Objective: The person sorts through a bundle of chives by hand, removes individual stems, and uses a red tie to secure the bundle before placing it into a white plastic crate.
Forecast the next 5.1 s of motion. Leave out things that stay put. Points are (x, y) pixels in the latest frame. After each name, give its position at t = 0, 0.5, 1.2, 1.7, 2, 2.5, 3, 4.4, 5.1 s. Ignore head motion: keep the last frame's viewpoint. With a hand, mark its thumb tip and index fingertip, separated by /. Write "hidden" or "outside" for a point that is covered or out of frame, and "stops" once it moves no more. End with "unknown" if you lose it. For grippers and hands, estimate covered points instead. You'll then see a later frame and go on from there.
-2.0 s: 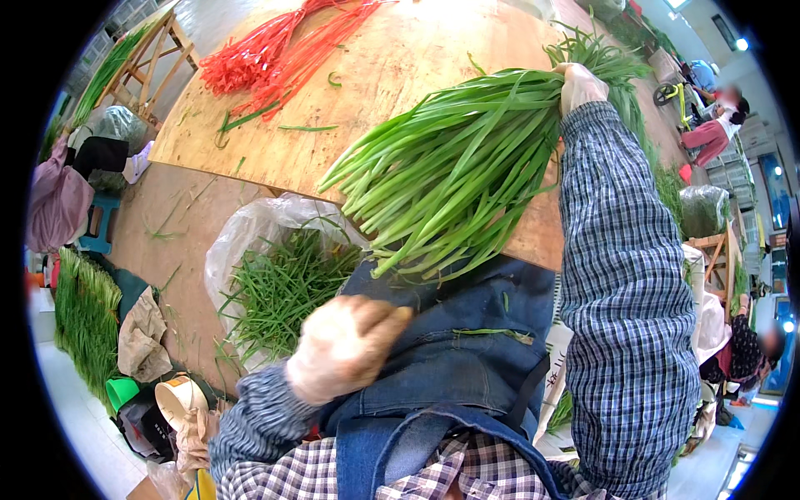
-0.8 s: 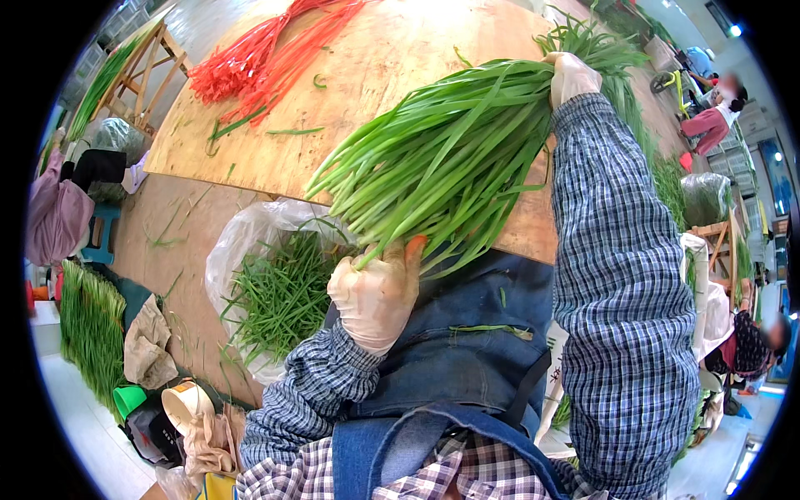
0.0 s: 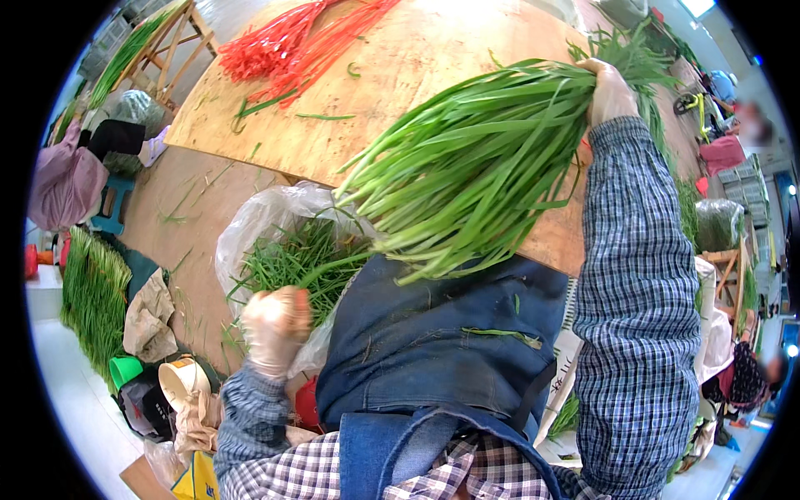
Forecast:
large bundle of green chives: (485, 156) (490, 158) (506, 164) (496, 166) (495, 165) (498, 168) (503, 175) (536, 193) (519, 191)
left hand: (305, 294)/(298, 301) (386, 246)/(394, 256) (400, 245)/(404, 223) (399, 210)/(384, 189) (402, 203)/(400, 183) (400, 204)/(411, 211) (426, 238)/(431, 228) (269, 316)/(269, 304) (381, 209)/(397, 200)
right hand: (589, 75)/(578, 62) (583, 67)/(582, 75) (596, 75)/(590, 79) (600, 80)/(587, 83) (590, 77)/(588, 81) (600, 77)/(588, 78) (596, 83)/(594, 86) (631, 109)/(617, 109) (631, 104)/(621, 104)

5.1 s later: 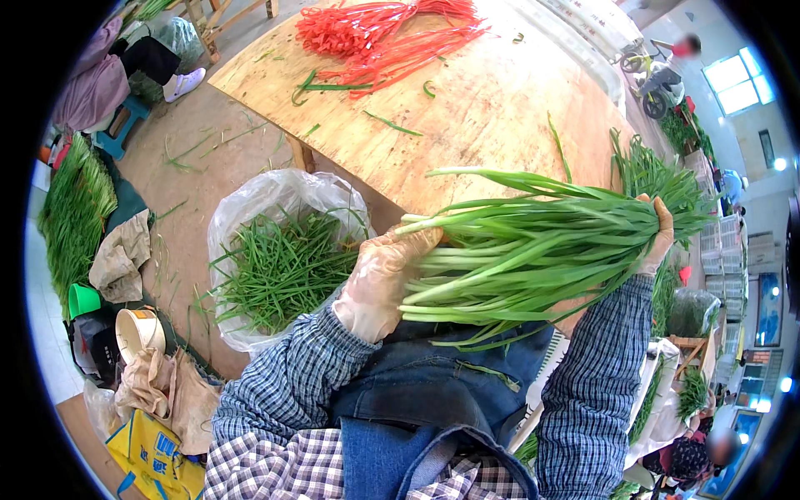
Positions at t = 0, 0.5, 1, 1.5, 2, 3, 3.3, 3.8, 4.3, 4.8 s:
large bundle of green chives: (548, 252) (550, 260) (546, 266) (549, 268) (542, 269) (539, 272) (541, 277) (546, 279) (547, 287) (559, 299)
left hand: (432, 235)/(444, 229) (439, 256)/(451, 244) (357, 289)/(368, 278) (402, 284)/(410, 257) (272, 289)/(272, 274) (413, 296)/(421, 281) (376, 307)/(383, 308) (418, 302)/(424, 288) (447, 338)/(450, 317) (449, 394)/(472, 366)
right hand: (656, 201)/(647, 199) (668, 200)/(657, 194) (656, 204)/(646, 198) (662, 206)/(650, 196) (655, 209)/(643, 200) (651, 204)/(639, 193) (652, 207)/(640, 194) (654, 213)/(641, 200) (665, 222)/(652, 199) (683, 261)/(676, 237)

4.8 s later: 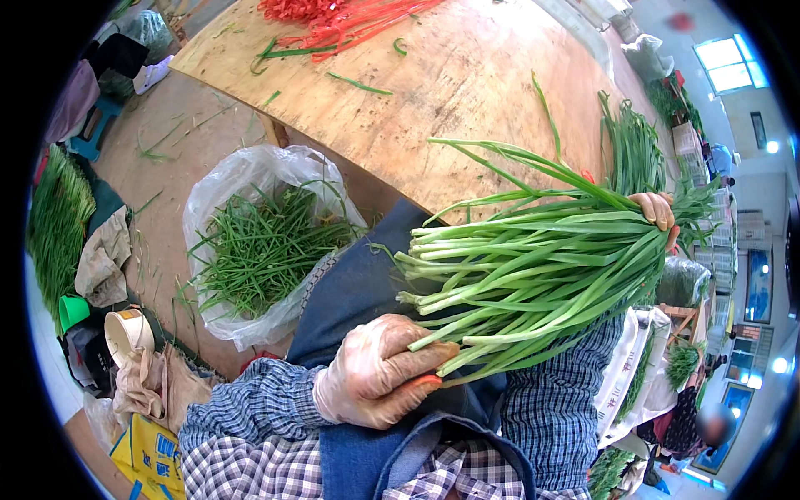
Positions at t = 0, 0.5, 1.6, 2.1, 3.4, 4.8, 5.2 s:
left hand: (432, 379)/(455, 348) (406, 293)/(401, 284) (429, 299)/(420, 297) (359, 295)/(365, 269) (400, 279)/(390, 280) (411, 258)/(409, 260) (379, 239)/(378, 255)
right hand: (680, 230)/(673, 205) (685, 239)/(679, 212) (691, 257)/(686, 228) (694, 257)/(688, 233) (693, 260)/(689, 231) (682, 250)/(676, 226) (668, 238)/(662, 213)

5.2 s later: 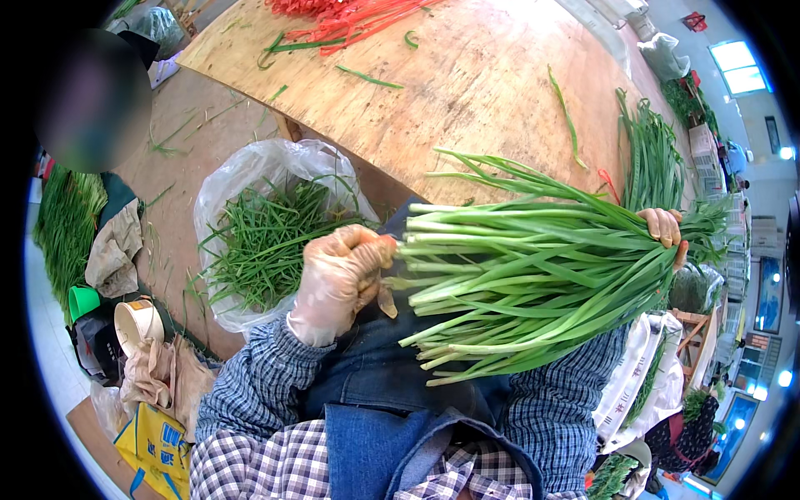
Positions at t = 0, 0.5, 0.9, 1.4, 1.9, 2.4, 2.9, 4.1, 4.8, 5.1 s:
large bundle of green chives: (550, 272) (559, 274) (558, 270) (560, 265) (621, 327) (532, 194) (524, 203) (524, 201) (538, 215) (534, 214)
left hand: (389, 237)/(388, 254) (428, 273)/(432, 258) (454, 266)/(476, 245) (230, 244)/(226, 229) (526, 336)/(544, 270) (450, 256)/(468, 261) (396, 260)/(407, 242) (361, 333)/(370, 302) (471, 367)/(498, 323) (471, 356)/(478, 343)
right hand: (687, 246)/(682, 220) (689, 251)/(685, 222) (688, 250)/(683, 221) (696, 249)/(690, 219) (769, 229)/(750, 193) (577, 71)/(583, 90) (633, 294)/(623, 283) (503, 298)/(497, 267) (523, 300)/(504, 273) (528, 302)/(508, 272)

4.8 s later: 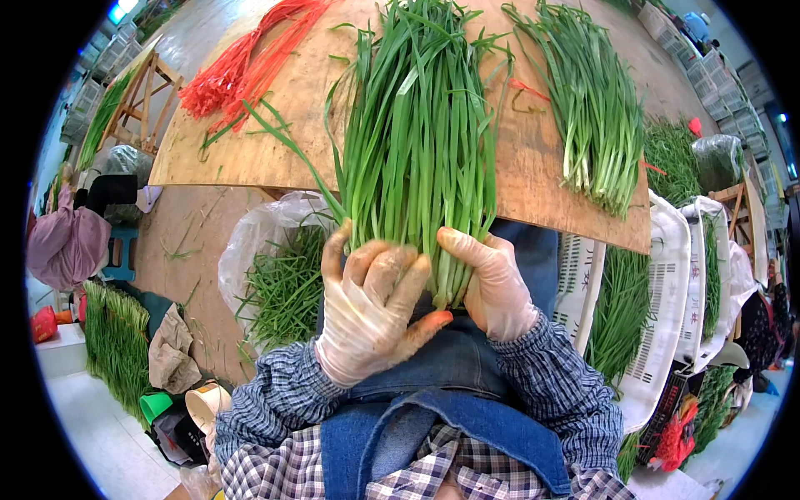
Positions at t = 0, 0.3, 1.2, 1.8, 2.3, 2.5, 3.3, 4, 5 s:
large bundle of green chives: (420, 152) (419, 154) (424, 152) (416, 151) (444, 129) (440, 126) (442, 134) (513, 26) (451, 15)
left hand: (440, 320)/(426, 264) (439, 310)/(428, 293) (449, 304)/(430, 274) (344, 219)/(351, 236) (445, 235)/(427, 237) (431, 234)/(426, 240) (424, 296)/(412, 257) (419, 202)/(428, 160) (364, 120)/(344, 116)
right hand: (446, 233)/(432, 219) (448, 232)/(434, 217) (458, 227)/(439, 215) (464, 232)/(446, 216) (422, 247)/(412, 233) (423, 250)/(407, 232) (438, 259)/(427, 233) (565, 99)/(527, 89) (506, 90)/(482, 96)

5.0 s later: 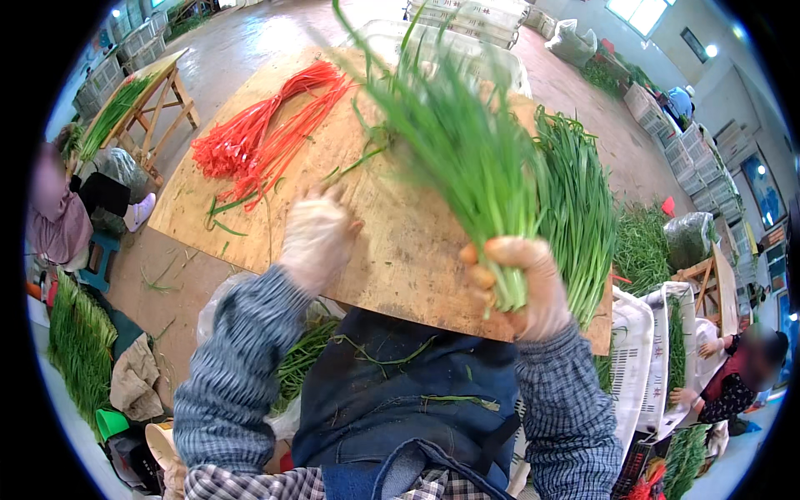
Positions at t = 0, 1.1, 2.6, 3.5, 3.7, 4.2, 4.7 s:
large bundle of green chives: (469, 162) (391, 267) (432, 246) (428, 253) stops
single chive leaf: hidden hidden hidden (300, 237) (284, 261) hidden hidden
left hand: (368, 230)/(349, 220) (400, 356)/(392, 329) (351, 142)/(350, 136) (235, 194)/(241, 190) (207, 221)/(227, 218) (330, 234)/(328, 223) (368, 201)/(362, 184)
right hand: (502, 246)/(480, 244) (412, 377)/(402, 352) (456, 414)/(426, 383) (452, 412)/(430, 392) (449, 413)/(426, 398) stops

